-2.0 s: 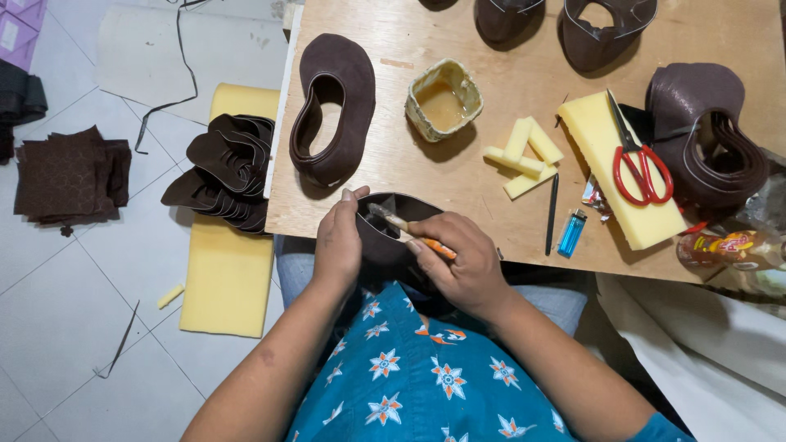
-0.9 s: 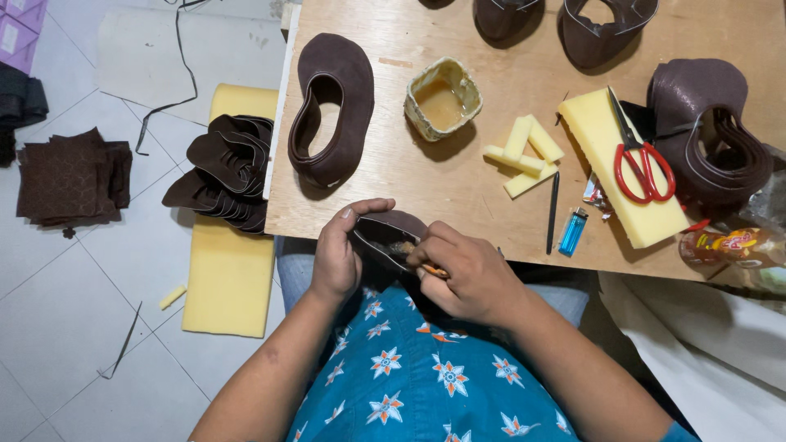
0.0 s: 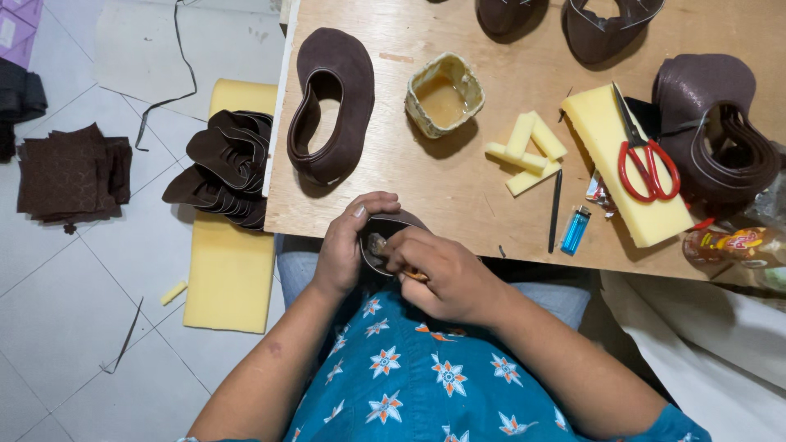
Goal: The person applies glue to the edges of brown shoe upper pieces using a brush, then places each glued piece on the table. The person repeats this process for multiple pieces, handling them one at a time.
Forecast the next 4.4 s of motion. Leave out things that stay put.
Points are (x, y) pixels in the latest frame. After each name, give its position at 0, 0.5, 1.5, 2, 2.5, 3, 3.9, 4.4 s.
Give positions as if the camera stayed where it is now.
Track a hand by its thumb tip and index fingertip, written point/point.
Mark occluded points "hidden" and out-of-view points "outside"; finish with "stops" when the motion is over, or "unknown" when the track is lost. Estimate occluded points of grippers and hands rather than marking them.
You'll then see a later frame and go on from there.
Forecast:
orange-handled glue brush: (400, 263) (413, 253) (494, 225) (671, 71) outside outside (507, 207) (442, 214)
brown shoe upper: (393, 243) (423, 251) (440, 239) (612, 95) (749, 17) (688, 8) stops
brown shoe upper: (332, 104) (332, 104) (332, 104) (332, 104) (332, 104) (332, 104) (337, 111) (331, 79)
left hand: (358, 211)/(393, 210) (351, 209)/(383, 210) (365, 172)/(401, 165) (387, 163)/(403, 168) (406, 189)/(398, 185) (406, 192)/(396, 189) (331, 186)/(324, 161) (338, 148)/(329, 135)
right hand: (408, 282)/(398, 269) (435, 290)/(433, 284) (473, 227)/(476, 205) (662, 81)/(668, 57) outside outside (477, 208)/(477, 192) (417, 222)/(417, 210)

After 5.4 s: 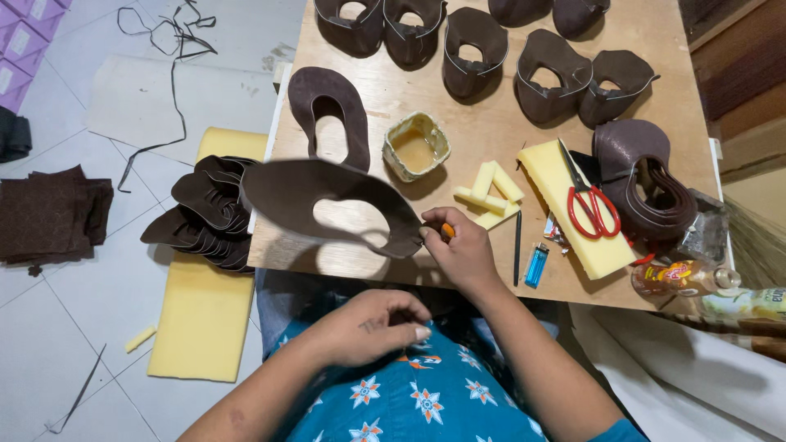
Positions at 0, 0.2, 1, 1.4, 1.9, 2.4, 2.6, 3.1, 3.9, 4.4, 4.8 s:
orange-handled glue brush: (447, 230) (445, 232) (444, 199) (461, 177) (437, 145) (470, 183) (445, 208) (407, 219) (417, 220) (440, 149) (452, 163)
brown shoe upper: (334, 206) (357, 276) (340, 254) (341, 253) (344, 251) (343, 249) (343, 250) (342, 250) (341, 251) (333, 250) (333, 251)
left hand: (425, 337)/(427, 327) (413, 280)/(406, 272) (381, 237)/(379, 232) (376, 240)/(362, 212) (377, 239)/(364, 210) (375, 238)/(363, 210) (377, 237)/(362, 209) (377, 237)/(373, 208) (373, 244)/(365, 211) (355, 236)/(344, 213) (357, 231)/(343, 206)
right hand: (425, 233)/(428, 219) (420, 235)/(425, 220) (421, 202)/(429, 194) (463, 157)/(455, 148) (425, 148)/(433, 138) (470, 173)/(471, 166) (458, 208)/(453, 199) (407, 222)/(406, 212) (418, 219)/(417, 214) (427, 150)/(435, 140) (452, 160)/(457, 153)

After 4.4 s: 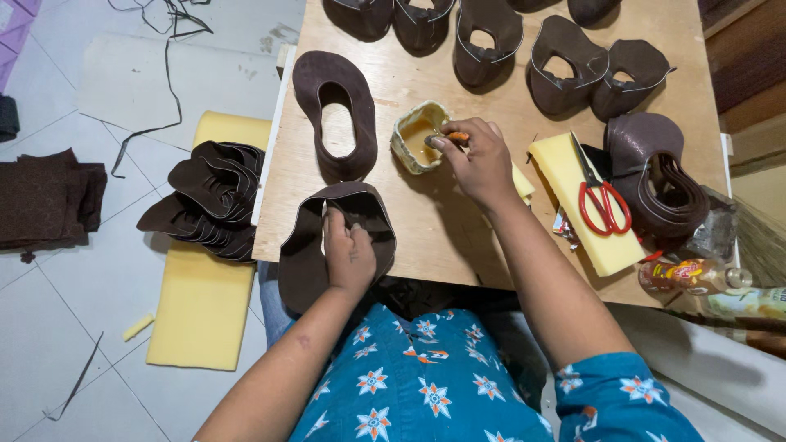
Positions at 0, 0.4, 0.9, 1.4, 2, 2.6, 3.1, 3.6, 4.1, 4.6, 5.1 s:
orange-handled glue brush: (448, 140) (462, 155) (399, 200) (406, 205) (437, 216) (467, 117) (400, 223) (417, 210) (401, 218) (405, 219) (397, 217)
left hand: (358, 228)/(347, 204) (361, 222)/(346, 196) (365, 226)/(348, 194) (366, 228)/(361, 204) (364, 232)/(356, 194) (362, 232)/(358, 194) (363, 233)/(359, 197) (367, 234)/(371, 208) (368, 230)/(362, 195) (367, 233)/(359, 196) (370, 233)/(371, 202)
right hand: (435, 140)/(444, 131) (462, 152)/(467, 144) (389, 207)/(394, 194) (402, 213)/(408, 202) (442, 190)/(442, 193) (459, 120)/(469, 114) (385, 224)/(397, 214) (409, 201)/(420, 205) (405, 222)/(407, 214) (403, 223)/(401, 213) (400, 223)/(398, 213)

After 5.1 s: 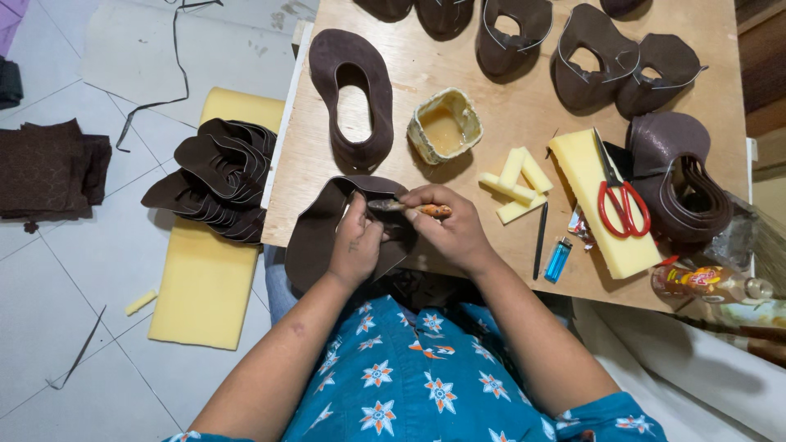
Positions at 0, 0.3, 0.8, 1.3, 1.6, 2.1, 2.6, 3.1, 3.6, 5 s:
orange-handled glue brush: (410, 207) (416, 217) (444, 212) (410, 213) (405, 204) (405, 213) (399, 212) (428, 199) (462, 207) (436, 197)
brown shoe upper: (349, 232) (348, 231) (349, 229) (346, 230) (346, 228) (346, 229) (346, 228) (348, 229) (347, 225) (340, 156)
left hand: (380, 222)/(383, 191) (380, 224)/(374, 184) (390, 209)/(372, 183) (382, 217)/(363, 185) (384, 213)/(369, 182) (382, 220)/(379, 187) (385, 218)/(377, 180) (383, 224)/(370, 181) (383, 221)/(368, 182) (427, 266)/(410, 239)
right hand: (412, 214)/(411, 204) (419, 227)/(417, 217) (444, 213)/(445, 207) (399, 216)/(399, 198) (397, 212)/(395, 196) (405, 222)/(400, 213) (393, 221)/(390, 204) (427, 201)/(427, 197) (459, 190)/(454, 185) (419, 212)/(412, 200)

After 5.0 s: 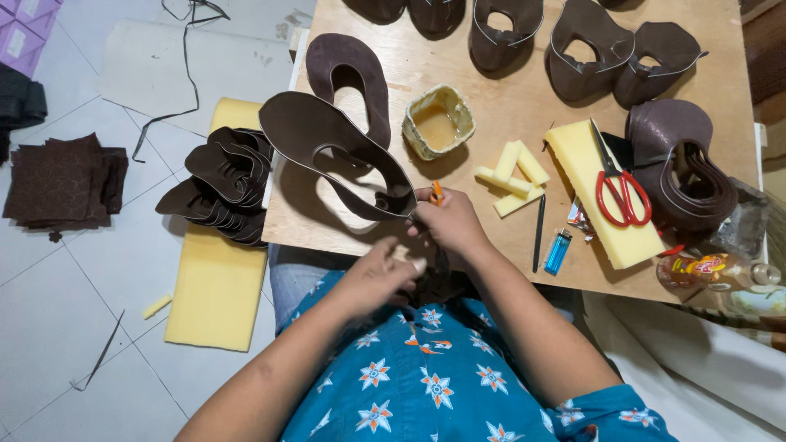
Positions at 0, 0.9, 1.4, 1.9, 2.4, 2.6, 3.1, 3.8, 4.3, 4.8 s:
orange-handled glue brush: (436, 194) (382, 210) (381, 170) (481, 112) (478, 113) (501, 123) (406, 230) (391, 227) (382, 248) (425, 213)
brown shoe upper: (340, 157) (383, 156) (370, 175) (358, 176) (358, 169) (352, 167) (353, 166) (387, 189) (389, 191) (397, 204)
left hand: (427, 261)/(411, 237) (388, 255)/(367, 217) (363, 231)/(365, 216) (349, 229)/(343, 224) (335, 225)/(330, 206) (326, 216)/(329, 207) (331, 211)/(334, 202) (353, 219)/(355, 217) (357, 218)/(357, 220) (356, 220)/(352, 226)
right hand: (419, 209)/(412, 199) (387, 216)/(377, 200) (372, 171)/(374, 151) (469, 112)/(476, 108) (468, 113)/(475, 102) (492, 123)/(499, 113) (405, 235)/(403, 221) (387, 235)/(384, 227) (377, 258)/(368, 244) (418, 221)/(417, 214)

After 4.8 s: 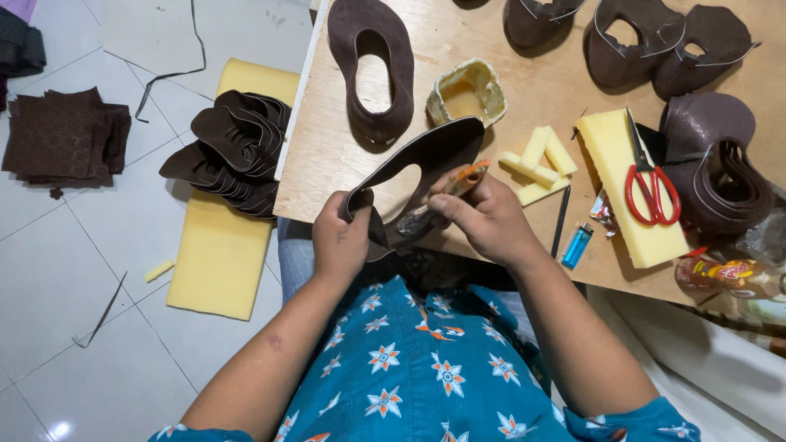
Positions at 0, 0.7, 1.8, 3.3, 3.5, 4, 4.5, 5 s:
orange-handled glue brush: (443, 196) (415, 215) (500, 149) (395, 213) (385, 216) (399, 212) (501, 96) (512, 124)
brown shoe upper: (413, 184) (420, 177) (392, 158) (395, 153) (388, 151) (396, 158) (367, 162) (332, 132)
left hand: (369, 198)/(364, 204) (373, 191)/(367, 199) (355, 186)/(350, 188) (348, 183)/(346, 183) (343, 183)/(355, 184) (352, 194)/(360, 192) (328, 192)/(344, 191) (319, 194)/(325, 176)
right hand: (436, 205)/(435, 197) (409, 215)/(410, 212) (494, 147)/(489, 142) (382, 221)/(383, 215) (378, 226)/(380, 213) (394, 219)/(388, 214) (491, 97)/(499, 89) (503, 125)/(509, 113)

